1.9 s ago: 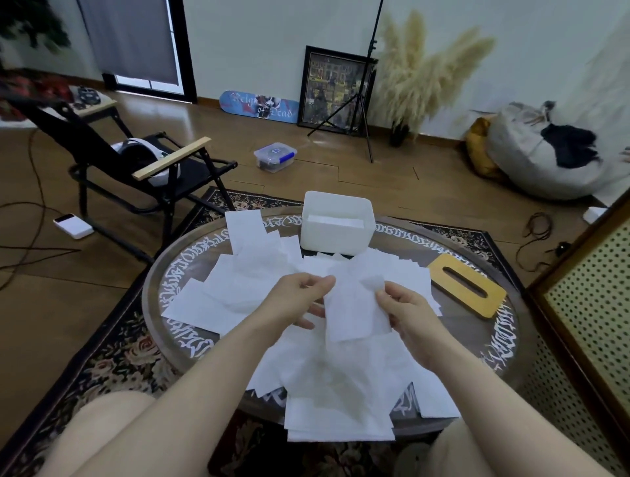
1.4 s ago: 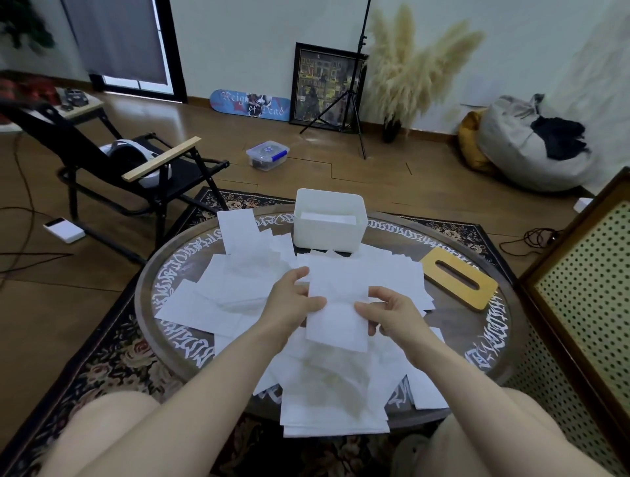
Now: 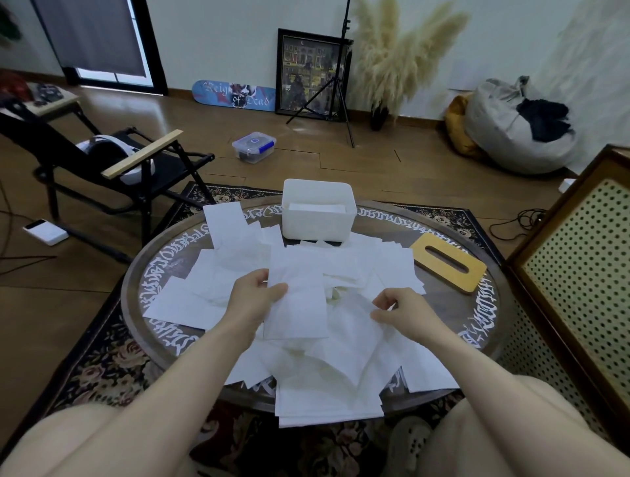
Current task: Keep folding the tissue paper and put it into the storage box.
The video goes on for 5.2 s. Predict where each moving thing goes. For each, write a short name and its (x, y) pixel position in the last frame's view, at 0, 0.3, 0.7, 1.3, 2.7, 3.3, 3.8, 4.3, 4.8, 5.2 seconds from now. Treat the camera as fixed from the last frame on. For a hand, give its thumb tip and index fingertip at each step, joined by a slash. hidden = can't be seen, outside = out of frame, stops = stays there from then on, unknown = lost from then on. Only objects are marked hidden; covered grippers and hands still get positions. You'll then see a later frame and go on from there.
stack of white tissues: (296, 293) (298, 293) (295, 290) (298, 290) (330, 295) (326, 295) (307, 285) (271, 278) (274, 278) (277, 278)
white tissue sheet: (352, 337) (355, 324) (357, 333) (361, 319) (336, 294) hidden hidden hidden hidden hidden
white tissue sheet: hidden hidden hidden hidden hidden hidden hidden (346, 336) (348, 330) (355, 315)
left hand: (283, 285)/(286, 273) (285, 286)/(287, 274) (281, 283)/(283, 270) (284, 284)/(285, 271) (310, 265)/(323, 273) (312, 282)/(317, 272) (290, 286)/(296, 274) (251, 281)/(259, 272) (254, 279)/(263, 269) (257, 279)/(266, 269)
right hand: (372, 313)/(374, 310) (372, 287)/(374, 290) (371, 306)/(381, 307) (382, 320)/(381, 324) (355, 274)/(355, 281) (337, 295)/(336, 297) (346, 291)/(344, 289) (351, 312)/(349, 300) (346, 308)/(345, 292) (372, 279)/(375, 287)

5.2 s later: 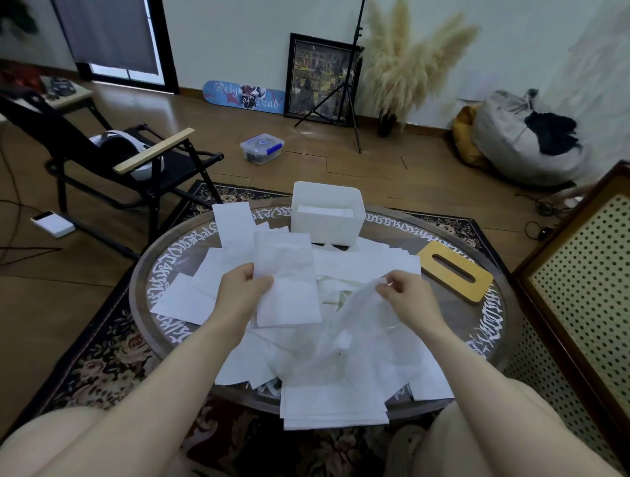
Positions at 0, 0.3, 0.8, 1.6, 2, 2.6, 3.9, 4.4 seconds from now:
stack of white tissues: (287, 279) (296, 281) (314, 292) (314, 281) (309, 302) (302, 307) (331, 279) (329, 291)
white tissue sheet: (362, 320) (376, 291) (379, 267) (347, 280) (346, 292) (340, 300) (334, 279) hidden
left hand: (267, 279)/(276, 270) (277, 281)/(285, 270) (293, 296)/(301, 291) (305, 274)/(305, 267) (295, 300)/(302, 286) (282, 303)/(291, 291) (315, 278)/(316, 269) (316, 281)/(309, 267)
right hand: (381, 285)/(383, 292) (414, 272)/(410, 279) (410, 264)/(411, 266) (362, 290)/(363, 283) (368, 293)/(371, 307) (360, 297)/(359, 298) (348, 284)/(359, 269) (341, 307)/(333, 295)

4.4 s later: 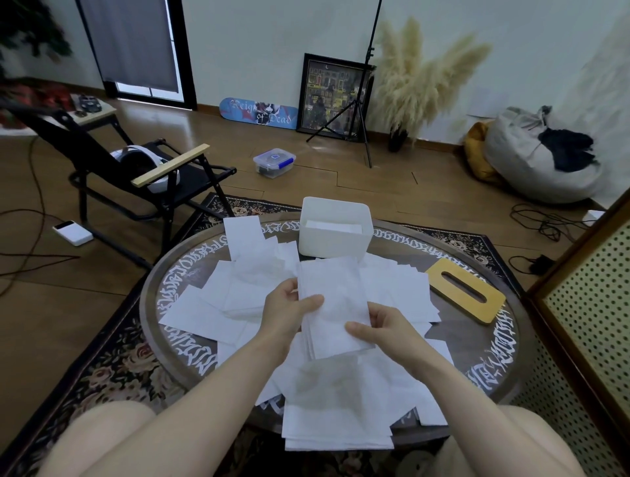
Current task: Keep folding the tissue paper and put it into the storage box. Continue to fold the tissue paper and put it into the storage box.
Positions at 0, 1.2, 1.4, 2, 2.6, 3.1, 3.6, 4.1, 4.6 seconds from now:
stack of white tissues: (335, 308) (343, 328) (342, 332) (340, 307) (337, 228) (337, 207) (335, 226) stops
left hand: (322, 297)/(315, 284) (307, 321)/(309, 313) (307, 326)/(309, 317) (303, 303)/(300, 301) (305, 223)/(307, 218) (307, 204)/(315, 199) (310, 210)/(310, 202) (318, 231)/(322, 221) (308, 282)/(310, 270)
right hand: (346, 324)/(339, 312) (372, 336)/(368, 330) (374, 336)/(368, 330) (374, 316)/(378, 321) (368, 234)/(368, 229) (367, 217)/(365, 210) (362, 214)/(365, 209) (363, 240)/(359, 223) (371, 286)/(369, 262)

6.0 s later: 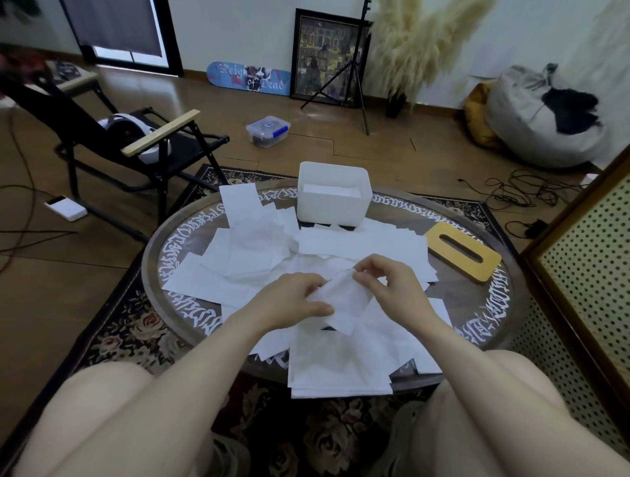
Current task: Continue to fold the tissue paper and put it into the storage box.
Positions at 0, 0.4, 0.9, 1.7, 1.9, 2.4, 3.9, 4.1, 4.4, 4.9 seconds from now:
small stack of white tissues: (341, 299) (349, 279) (342, 279) (335, 283) (330, 289) (335, 289) (314, 277) (320, 274) (346, 271) (352, 276)
white tissue sheet: hidden hidden hidden hidden hidden (388, 332) (395, 281) (393, 265) (356, 268) (358, 274)
left hand: (333, 309)/(331, 295) (338, 277)/(335, 283) (334, 274)/(338, 276) (330, 250)/(337, 274) (325, 271)/(328, 274) (326, 279)/(327, 273) (299, 268)/(307, 264) (303, 259)/(312, 260) (330, 255)/(340, 262) (326, 248)/(344, 258)
right hand: (356, 273)/(354, 278) (367, 262)/(365, 255) (362, 285)/(351, 266) (371, 266)/(374, 278) (367, 266)/(370, 276) (362, 281)/(362, 283) (405, 266)/(407, 272) (401, 257)/(402, 260) (368, 261)/(368, 265) (369, 263)/(374, 271)

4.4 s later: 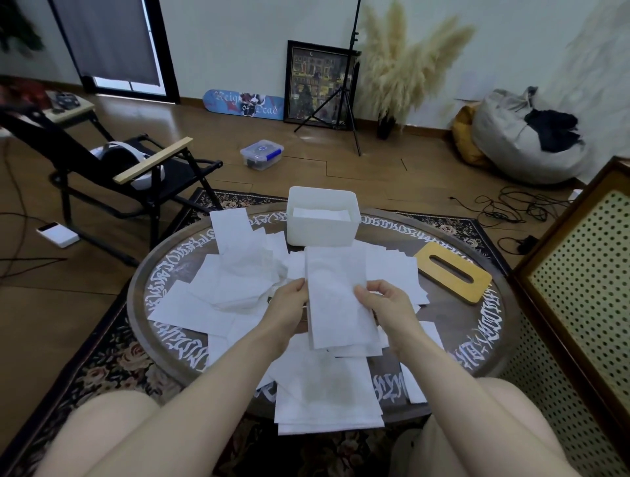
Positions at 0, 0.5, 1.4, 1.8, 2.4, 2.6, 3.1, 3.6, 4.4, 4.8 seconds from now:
small stack of white tissues: (333, 298) (339, 303) (342, 308) (339, 306) (336, 304) (335, 304) (336, 305) (335, 308) (345, 314) (326, 300)
white tissue sheet: (421, 366) (421, 366) (421, 366) (421, 366) (430, 366) (428, 369) (455, 352) (389, 309) (350, 312) hidden
left hand: (316, 282)/(328, 288) (312, 275)/(331, 284) (332, 303)/(332, 286) (327, 303)/(330, 288) (326, 299)/(330, 289) (325, 300)/(329, 289) (324, 300)/(326, 289) (325, 298)/(331, 290) (332, 297)/(338, 290) (306, 290)/(310, 281)
right hand: (355, 287)/(355, 291) (355, 289)/(361, 298) (356, 310)/(361, 296) (401, 312)/(400, 294) (419, 360)/(431, 329) (422, 361)/(436, 337) (439, 321)/(440, 326) (389, 288)/(392, 273) (354, 286)/(356, 272) (359, 282)/(364, 285)

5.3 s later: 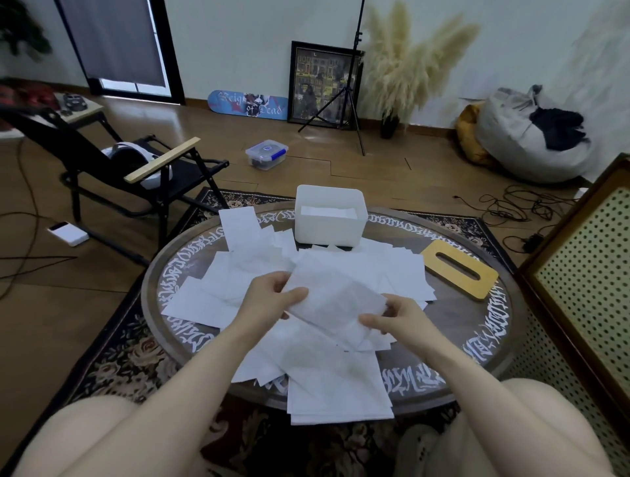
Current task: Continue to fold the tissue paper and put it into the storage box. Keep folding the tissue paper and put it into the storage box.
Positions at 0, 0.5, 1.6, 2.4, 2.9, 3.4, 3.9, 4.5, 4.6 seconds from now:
small stack of white tissues: (335, 302) (330, 348) (331, 249) (335, 199) (335, 211) stops
loose pile of white tissues: hidden (330, 272) (330, 272) (330, 272) (330, 272) (323, 264) (323, 288) (322, 299) (324, 294)
left hand: (304, 290)/(305, 282) (300, 343)/(306, 333) (298, 250)/(298, 239) (305, 192)/(313, 184) (313, 198)/(312, 193) (308, 241)/(298, 224) (313, 287)/(305, 268) (305, 291)/(304, 277) (304, 299)/(304, 286)
right hand: (361, 319)/(360, 314) (364, 356)/(366, 348) (364, 256)/(363, 250) (363, 198)/(359, 189) (363, 204)/(356, 198) (324, 263)/(324, 247) (327, 301)/(328, 279) (343, 291)/(342, 296) (353, 288)/(351, 294)

